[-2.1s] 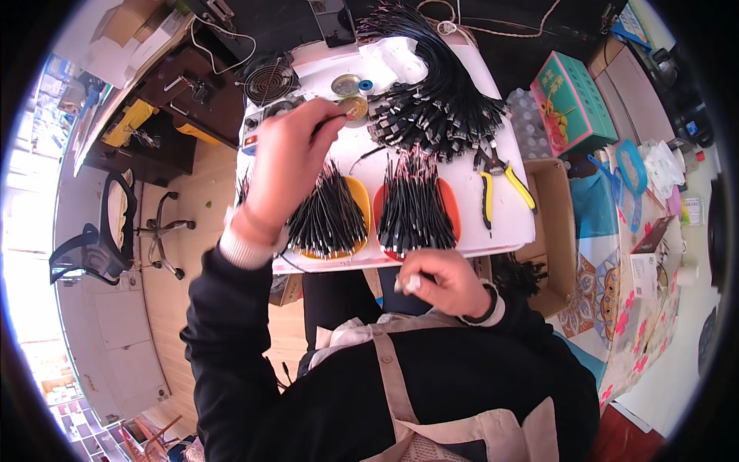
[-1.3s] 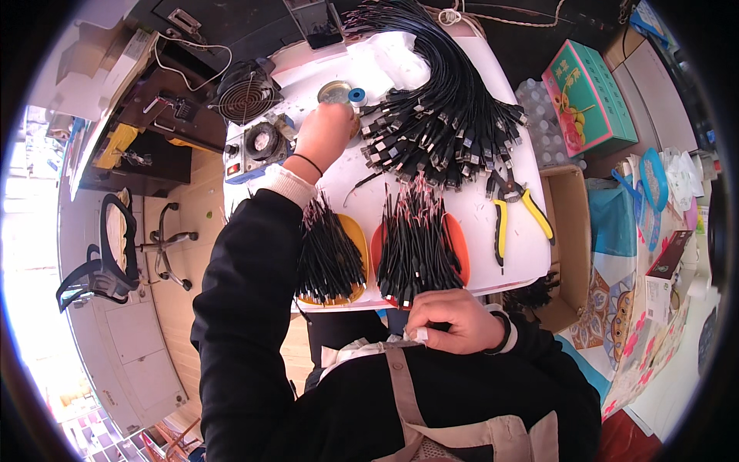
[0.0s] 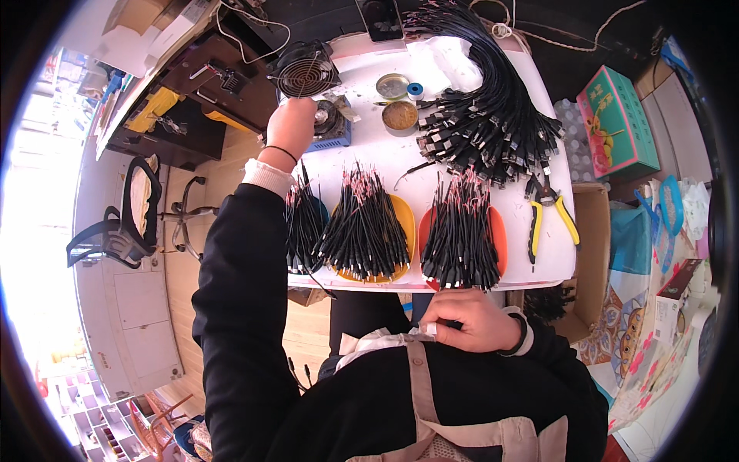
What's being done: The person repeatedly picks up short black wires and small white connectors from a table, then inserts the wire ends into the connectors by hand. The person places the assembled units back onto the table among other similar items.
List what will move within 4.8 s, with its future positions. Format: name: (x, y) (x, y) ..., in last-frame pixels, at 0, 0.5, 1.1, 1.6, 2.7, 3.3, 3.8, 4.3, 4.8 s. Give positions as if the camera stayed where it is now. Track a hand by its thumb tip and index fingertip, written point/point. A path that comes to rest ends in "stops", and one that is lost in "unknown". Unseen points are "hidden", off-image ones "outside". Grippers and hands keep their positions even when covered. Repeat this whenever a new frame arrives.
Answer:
black multi-head cable assembly: (320, 285) (356, 289) (615, 309) (605, 246) hidden hidden hidden hidden hidden
small bunch of short black wires: hidden hidden hidden hidden (290, 197) (276, 266) (294, 306) (362, 300) (388, 315)
left hand: (310, 117)/(306, 116) (310, 258)/(315, 246) (453, 368)/(471, 344) (451, 355)/(459, 351) (304, 197)/(297, 199) (268, 235)/(269, 229) (273, 266)/(285, 270) (368, 276)/(373, 277) (388, 311)/(394, 310)
right hand: (430, 331)/(427, 326) (393, 318)/(381, 291) (615, 319)/(592, 308) (599, 249)/(589, 257) (464, 279)/(456, 270) (359, 207)/(360, 206) (360, 214)/(361, 210) (406, 307)/(392, 299) (412, 303)/(409, 288)

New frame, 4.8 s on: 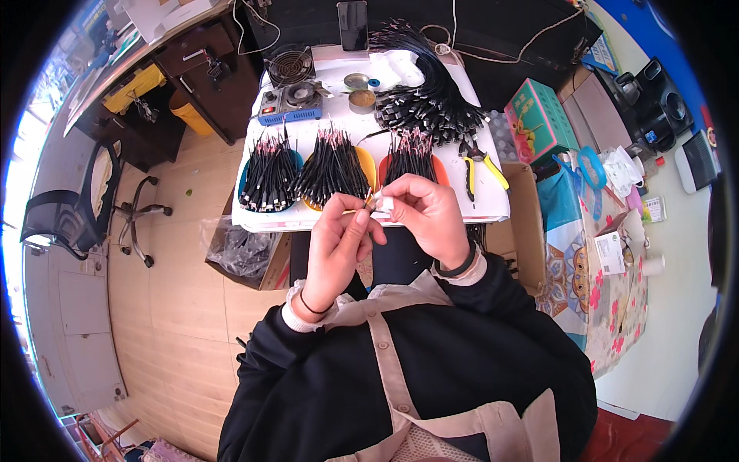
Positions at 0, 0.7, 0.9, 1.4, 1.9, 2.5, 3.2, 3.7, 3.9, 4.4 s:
small bunch of short black wires: (363, 219) (372, 231) (372, 234) (374, 237) (371, 241) (364, 255) (336, 259) (310, 267) (316, 268) (350, 265)
short black wire with connector: hidden hidden hidden hidden hidden hidden (390, 217) (364, 169) (376, 132) (374, 134)
left hand: (364, 210)/(368, 214) (366, 223)/(374, 228) (366, 224)/(377, 233) (367, 230)/(377, 230) (362, 237)/(373, 235) (356, 255)/(370, 254) (327, 232)/(337, 230) (292, 223)/(299, 221) (299, 227)/(307, 225) (339, 225)/(348, 226)
right hand: (383, 205)/(379, 196) (391, 211)/(384, 202) (386, 215)/(379, 207) (389, 219)/(381, 214) (388, 225)/(376, 222) (379, 238)/(377, 241) (396, 230)/(398, 217) (373, 146)/(368, 141) (379, 117)/(377, 105) (437, 180)/(444, 182)

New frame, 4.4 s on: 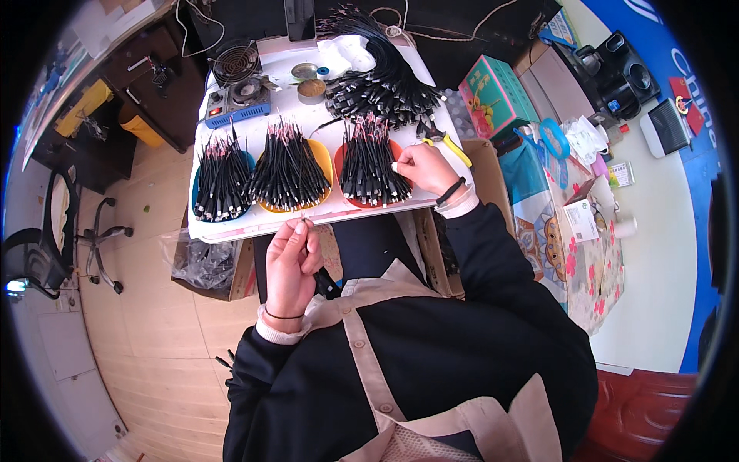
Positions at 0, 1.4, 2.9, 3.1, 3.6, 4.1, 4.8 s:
small bunch of short black wires: (316, 266) (369, 254) (304, 232) (295, 221) (279, 267) (274, 264) (315, 237)
short black wire with connector: (395, 171) (376, 233) hidden hidden hidden hidden hidden
long black USB cable: hidden hidden (384, 56) (405, 120) (286, 187) (301, 229) (318, 228)
left hand: (299, 225)/(309, 225) (368, 237)/(379, 233) (300, 213)/(312, 212) (288, 196)/(302, 197) (254, 224)/(270, 220) (270, 253)/(276, 237) (317, 237)/(331, 234)
right hand: (396, 165)/(403, 166) (387, 220)/(382, 212) (397, 43)/(386, 40) (421, 99)/(407, 83) (340, 301)/(325, 302) (334, 217)/(325, 203) (331, 223)/(331, 213)

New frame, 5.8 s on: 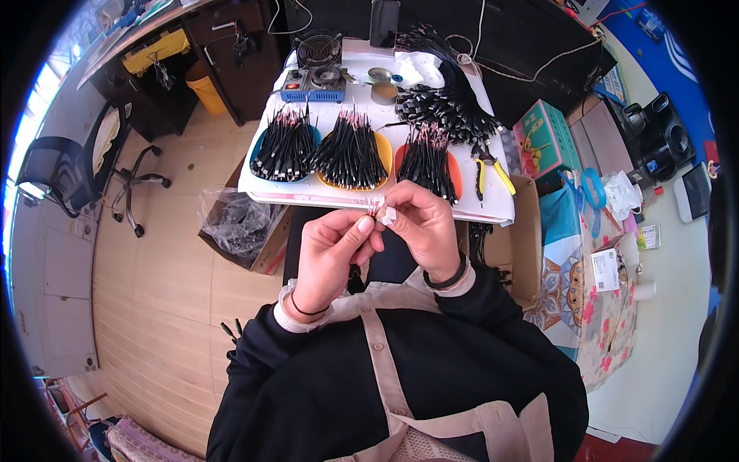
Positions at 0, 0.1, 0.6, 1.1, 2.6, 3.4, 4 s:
small bunch of short black wires: (367, 237) (368, 237) (371, 236) (379, 239) (372, 243) (380, 254) (386, 256)
left hand: (367, 219)/(382, 224) (368, 221)/(382, 228) (366, 225)/(380, 234) (377, 235)/(389, 237) (373, 242)/(379, 254) (373, 266)/(381, 251) (374, 266)/(386, 249)
right hand: (386, 214)/(384, 209) (386, 214)/(383, 210) (390, 220)/(383, 211) (390, 215)/(379, 214) (411, 227)/(409, 209) (406, 257)/(404, 245) (404, 253)/(398, 258)

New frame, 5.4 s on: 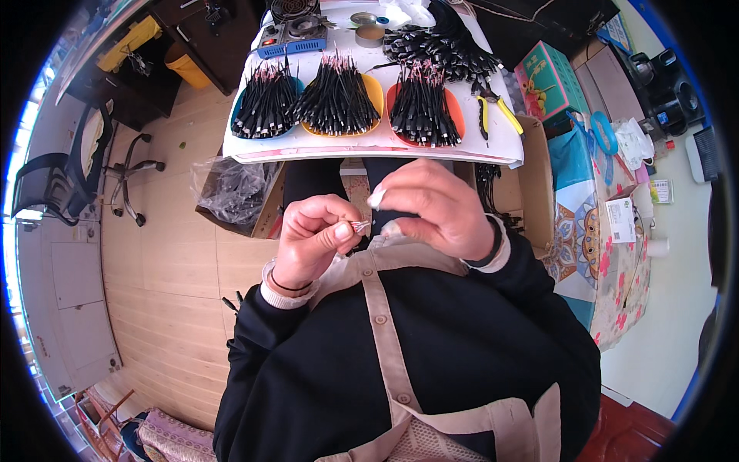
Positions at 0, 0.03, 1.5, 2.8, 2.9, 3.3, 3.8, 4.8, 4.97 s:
small bunch of short black wires: (352, 229) (353, 228) (400, 173) (370, 31) (367, 37) (365, 42) (330, 25) (295, 29) (306, 24)
long black USB cable: hidden hidden hidden (306, 158) (297, 163) (284, 169) (305, 155) (280, 167) (285, 137)
left hand: (348, 226)/(355, 225) (349, 226)/(357, 225) (393, 167)/(406, 168) (370, 33)/(365, 31) (367, 38)/(363, 37) (361, 43)/(358, 43) (332, 27)/(328, 24) (293, 30)/(291, 27) (306, 24)/(303, 23)
right hand: (393, 229)/(384, 199) (388, 233)/(381, 206) (421, 176)/(421, 154) (432, 143)/(425, 143) (434, 142)/(429, 143) (433, 136)/(430, 136) (427, 149)/(424, 145) (421, 153)/(418, 149) (418, 140)/(411, 136)

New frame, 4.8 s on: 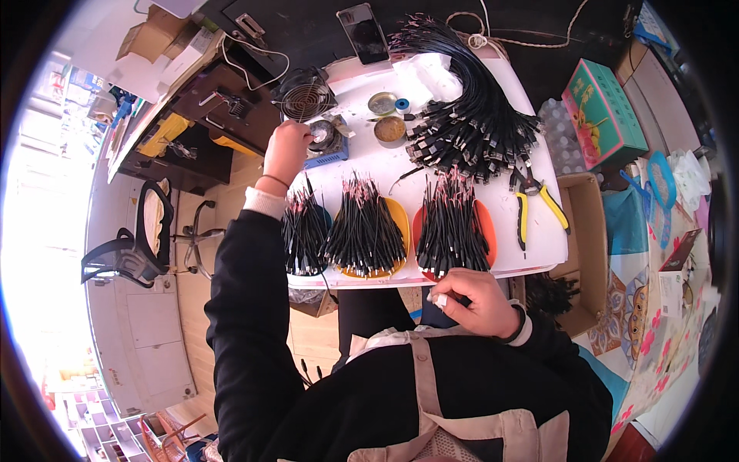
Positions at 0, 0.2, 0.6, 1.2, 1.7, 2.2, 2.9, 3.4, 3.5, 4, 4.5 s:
small bunch of short black wires: (312, 136) (312, 156) (424, 304) (578, 212) hidden hidden hidden hidden hidden hidden hidden
long black USB cable: (327, 286) (319, 286) (419, 335) hidden hidden hidden hidden hidden hidden hidden hidden
short black wire with connector: hidden hidden hidden hidden hidden (296, 212) (338, 279) (378, 320) (376, 324) (383, 331) (385, 340)
short black wire with connector: hidden hidden hidden hidden hidden (386, 229) (381, 298) (383, 336) (380, 337) (387, 325) (390, 333)
left hand: (310, 138)/(307, 134) (311, 158)/(308, 154) (407, 322)/(409, 287) unknown
right hand: (440, 302)/(439, 296) (435, 296)/(430, 289) (419, 339)/(412, 320) (566, 225)/(559, 229) (592, 221)/(587, 215) (385, 227)/(401, 232) (379, 278)/(391, 278) (386, 323)/(397, 319) (394, 322)/(404, 317) (408, 315)/(394, 296) (408, 328)/(398, 316)

